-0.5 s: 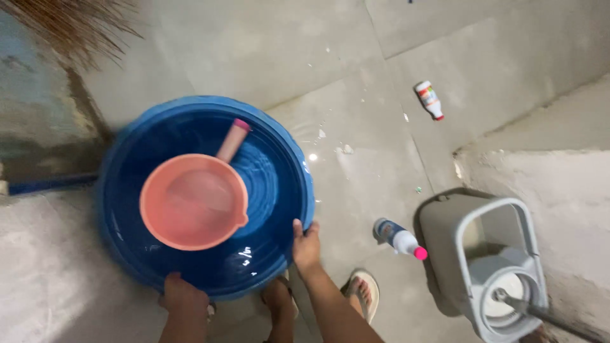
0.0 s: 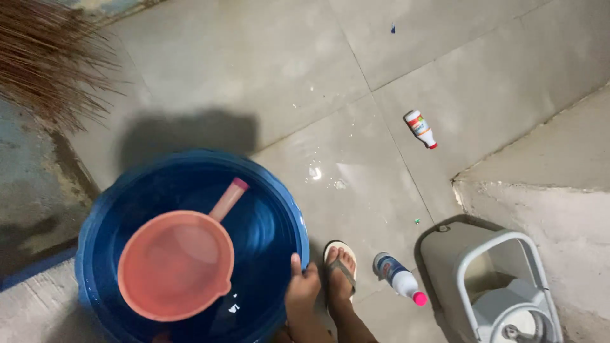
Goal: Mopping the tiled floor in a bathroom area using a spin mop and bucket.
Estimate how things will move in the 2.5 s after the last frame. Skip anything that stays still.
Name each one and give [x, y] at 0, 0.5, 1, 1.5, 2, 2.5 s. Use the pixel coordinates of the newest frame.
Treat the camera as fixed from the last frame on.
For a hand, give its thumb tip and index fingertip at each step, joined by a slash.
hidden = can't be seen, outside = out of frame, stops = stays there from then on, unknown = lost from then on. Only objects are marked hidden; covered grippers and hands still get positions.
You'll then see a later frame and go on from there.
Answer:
blue plastic basin with pink dipper: [193, 253] [181, 258] [189, 251] [245, 174] [204, 180] [194, 79]
left hand: [206, 332]/[210, 325] [233, 323]/[241, 310] [241, 323]/[246, 308] [189, 290]/[172, 273] [158, 300]/[136, 285] [171, 196]/[146, 189]
right hand: [294, 257]/[295, 270] [287, 214]/[300, 227] [309, 234]/[313, 231] [333, 238]/[339, 224] [325, 224]/[326, 209] [317, 127]/[334, 109]

